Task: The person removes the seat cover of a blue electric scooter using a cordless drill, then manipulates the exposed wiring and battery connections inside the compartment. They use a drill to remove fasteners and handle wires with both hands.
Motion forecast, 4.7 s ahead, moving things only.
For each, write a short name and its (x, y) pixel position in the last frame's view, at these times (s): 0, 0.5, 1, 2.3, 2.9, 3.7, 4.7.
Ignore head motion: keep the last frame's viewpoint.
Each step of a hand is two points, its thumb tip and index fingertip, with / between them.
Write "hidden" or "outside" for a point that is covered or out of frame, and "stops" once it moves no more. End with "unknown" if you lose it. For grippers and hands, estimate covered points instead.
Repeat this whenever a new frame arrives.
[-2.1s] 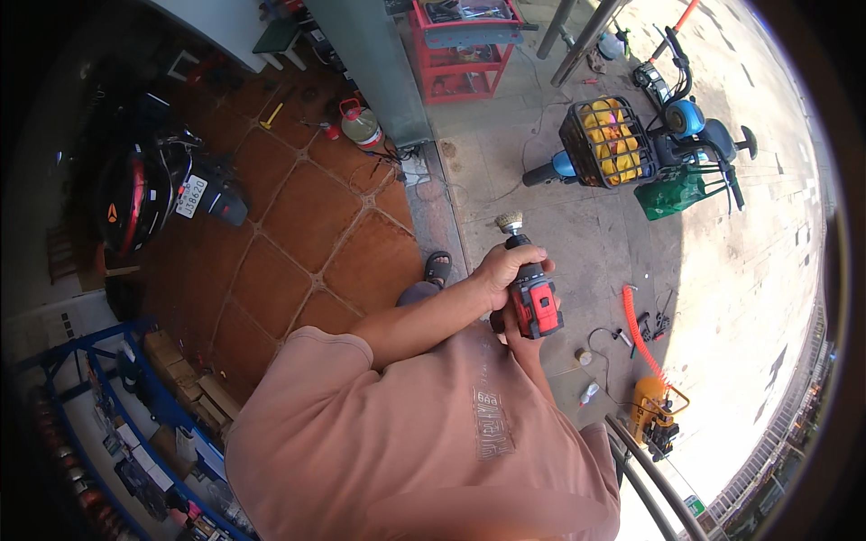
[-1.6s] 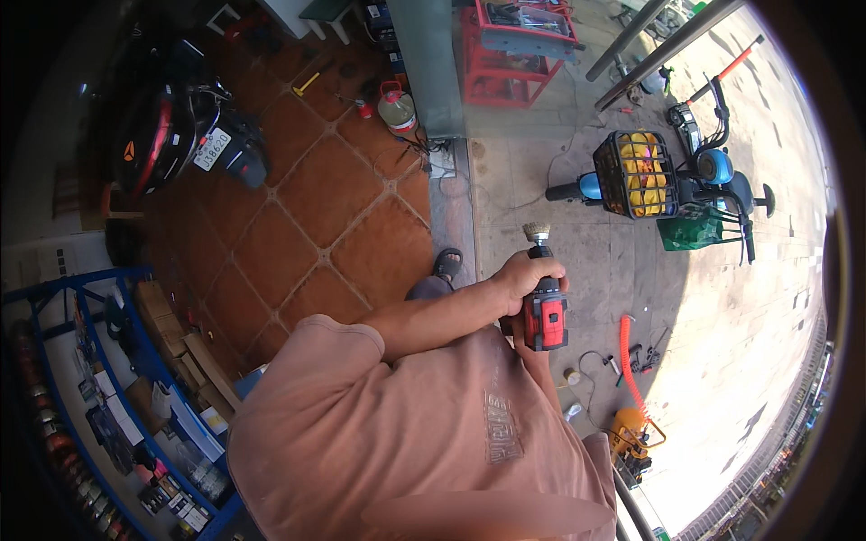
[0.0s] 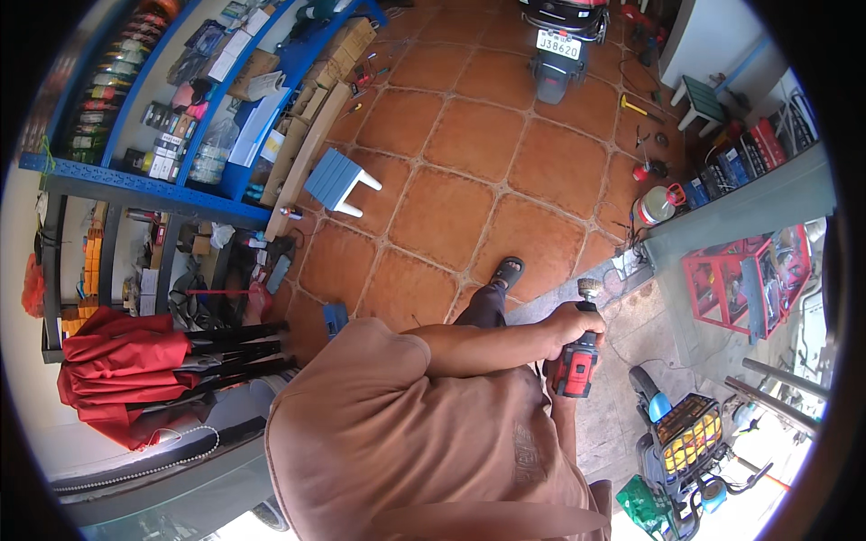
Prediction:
red and black cordless drill: (575, 362) (560, 292) (544, 240) (554, 452) (587, 490) (583, 527) outside
wire cup brush attachment: (589, 288) (568, 205) (488, 112) (629, 316) (686, 363) (677, 463) outside
left hand: (605, 331)/(601, 335) (580, 225)/(576, 235) (486, 112)/(510, 126) (619, 312)/(614, 314) (680, 362)/(675, 357) (673, 460)/(672, 457) outside
right hand: (553, 354)/(579, 344) (566, 278)/(570, 269) (525, 233)/(538, 220) (545, 431)/(559, 435) (586, 468)/(595, 472) (580, 515)/(588, 517) outside

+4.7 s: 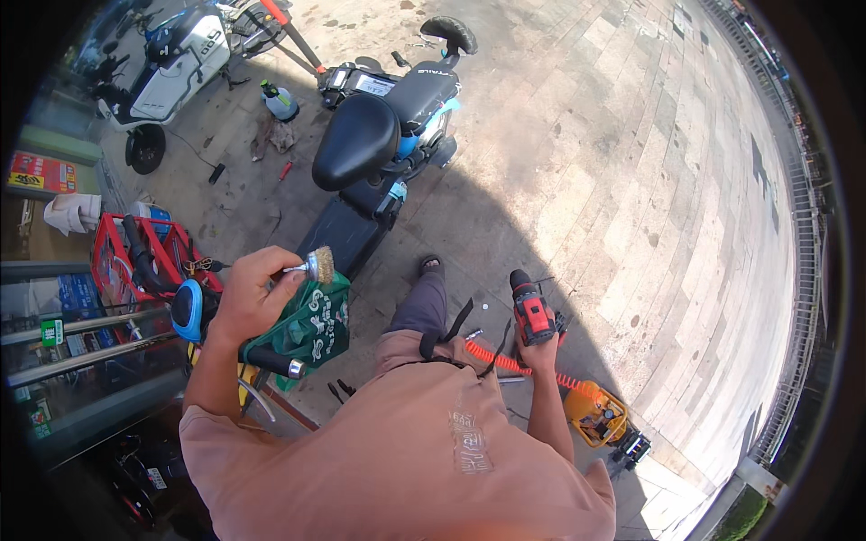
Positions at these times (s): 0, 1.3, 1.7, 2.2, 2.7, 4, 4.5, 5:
red and black cordless drill: (533, 312) outside outside (276, 59) (216, 69) (167, 140) (205, 157) (209, 166)
wire cup brush attachment: (318, 265) outside (392, 19) (305, 88) (150, 223) hidden hidden hidden
pump spray bottle with green nozzle: (280, 103) (280, 103) (280, 103) (280, 103) (280, 103) (280, 103) (280, 103) (259, 108)
left hand: (299, 273)/(298, 266) outside (400, 15)/(401, 14) (306, 85)/(307, 84) (154, 216)/(157, 215) (151, 185)/(161, 179) (197, 164)/(205, 152) (207, 172)/(213, 162)
right hand: (518, 328)/(531, 310) outside outside (284, 53)/(275, 62) (223, 67)/(221, 67) (168, 143)/(168, 133) (267, 109)/(277, 106) (259, 112)/(263, 108)

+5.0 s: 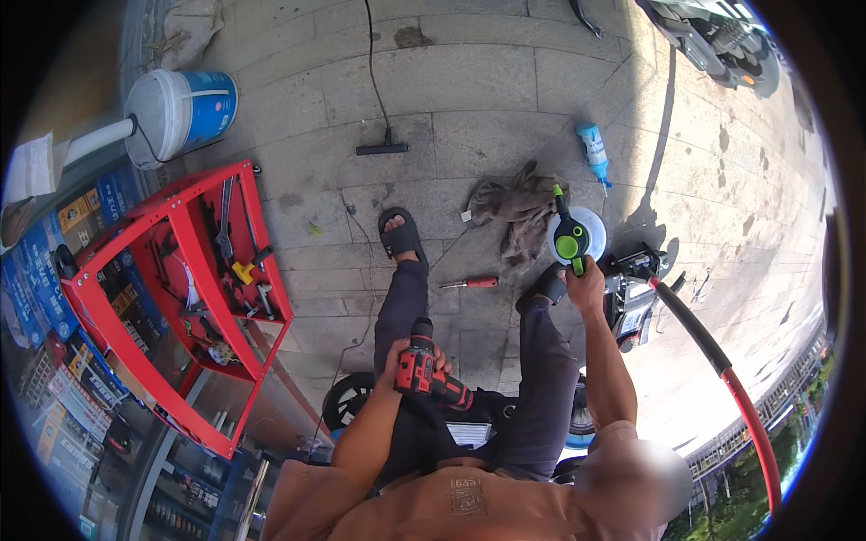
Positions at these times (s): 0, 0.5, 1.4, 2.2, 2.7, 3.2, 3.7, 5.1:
red and black cordless drill: (424, 371) (368, 369) (380, 374) (339, 393) (322, 421) (271, 401) (359, 407) (41, 253)
pump spray bottle with green nozzle: (575, 235) (321, 163) (286, 150) stops
dirty brown rag: (514, 210) (514, 210) (520, 204) (149, 174) (137, 128) (171, 132) stops
floor jack with red handle: (631, 298) (631, 298) (631, 298) (631, 298) (631, 298) (631, 298) (660, 341) (695, 386)
left hand: (403, 341)/(433, 356) (349, 341)/(377, 352) (356, 349)/(391, 363) (309, 370)/(337, 372) (292, 403)/(314, 402) (235, 373)/(267, 380) (257, 349)/(372, 369) unknown
right hand: (569, 265)/(579, 265) (339, 196)/(344, 183) (525, 200)/(529, 201) (106, 227)/(92, 212) (54, 188)/(51, 174) (528, 346)/(533, 339) (772, 460)/(774, 460) unknown

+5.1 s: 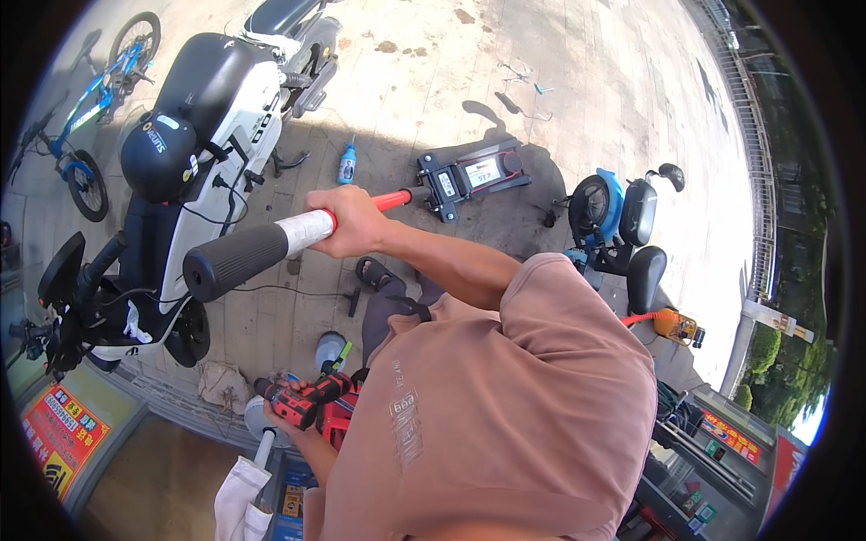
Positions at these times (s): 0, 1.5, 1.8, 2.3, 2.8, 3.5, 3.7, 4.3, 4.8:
red and black cordless drill: (298, 402) (507, 400) (545, 330) (541, 339) (499, 410) (406, 426) (356, 397) (366, 355) (399, 360)
floor jack with red handle: (474, 176) (475, 236) stops
left hand: (265, 400)/(288, 385) (489, 411)/(495, 398) (533, 344)/(537, 331) (534, 359)/(533, 341) (520, 416)/(497, 418) (458, 447)/(454, 433) (455, 465)/(452, 459) (448, 489)/(447, 488) (370, 482)/(366, 481)
right hand: (307, 240)/(314, 222) (451, 209)/(455, 208) (346, 313)/(348, 309) (407, 404)/(402, 401) (469, 405)/(475, 420) (399, 423)/(396, 424) (355, 391)/(346, 388) (391, 350)/(387, 347) (424, 362)/(416, 357)

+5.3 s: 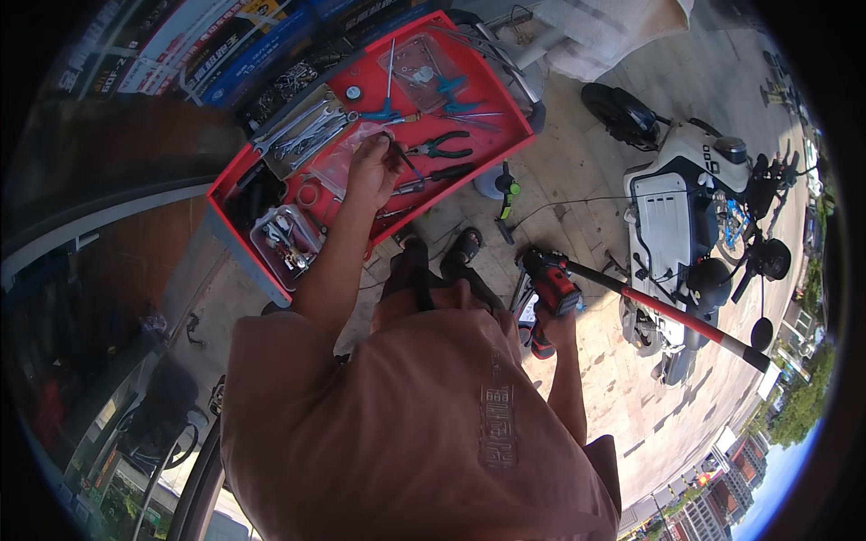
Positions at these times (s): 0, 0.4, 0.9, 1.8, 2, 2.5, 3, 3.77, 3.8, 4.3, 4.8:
red and black cordless drill: (552, 285) (511, 248) (493, 256) (455, 442) (455, 456) (470, 451) (453, 477) (431, 469) (431, 468) (414, 497) (403, 506)
long blue-tipped screwdriver bit: (403, 157) (432, 239) (434, 307) (481, 474) (474, 476) (482, 466) (463, 501) (433, 485) (433, 484) (407, 507) (402, 527)
left hand: (388, 139)/(391, 139) (424, 246)/(435, 229) (431, 315)/(427, 295) (477, 491)/(467, 485) (471, 478)/(461, 479) (472, 464)/(471, 465) (457, 498)/(455, 495) (426, 479)/(426, 479) (426, 479)/(425, 478) (399, 508)/(400, 505) (389, 516)/(390, 513)
right hand: (538, 307)/(542, 286) (500, 283)/(494, 264) (509, 289)/(492, 277) (482, 438)/(475, 438) (478, 452)/(471, 452) (483, 444)/(474, 451) (466, 469)/(446, 478) (442, 465)/(424, 469) (442, 464)/(424, 468) (418, 484)/(406, 488) (404, 496)/(397, 499)

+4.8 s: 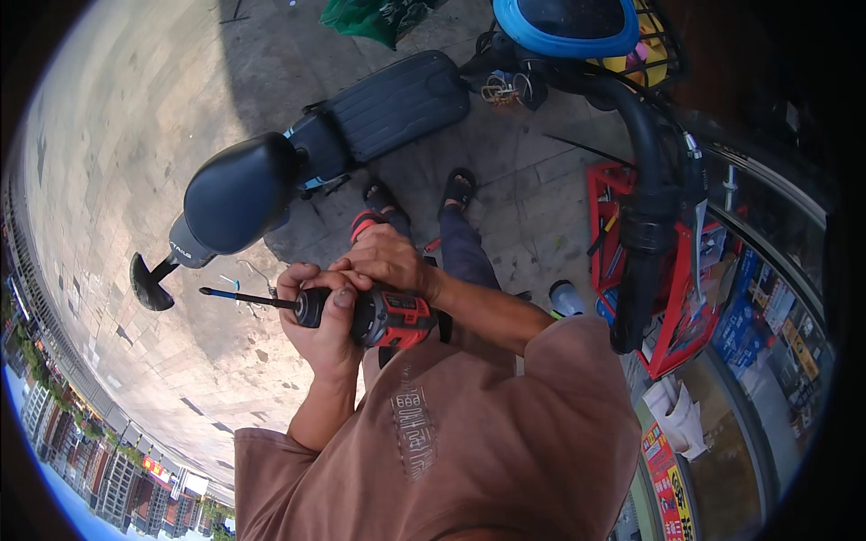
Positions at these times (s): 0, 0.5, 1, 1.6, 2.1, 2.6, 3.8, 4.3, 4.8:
red and black cordless drill: (383, 315) (442, 239) (451, 207) (500, 120) (501, 121) (490, 121) (493, 123) (507, 136) (499, 140)
long blue-tipped screwdriver bit: (246, 298) (382, 180) (400, 173) (464, 108) (464, 108) (461, 108) (461, 108) (475, 115) (475, 117)
left hand: (346, 288)/(312, 264) (422, 193)/(419, 188) (424, 178)/(431, 181) (428, 284)/(409, 279) (426, 283)/(406, 276) (426, 280)/(406, 275) (445, 163)/(446, 164) (469, 108)/(485, 112) (470, 110)/(484, 110)
right hand: (355, 279)/(351, 269) (433, 253)/(438, 216) (445, 218)/(449, 190) (487, 132)/(492, 129) (486, 129)/(489, 130) (473, 127)/(476, 128) (479, 139)/(482, 136) (496, 153)/(497, 148) (486, 155)/(491, 148)

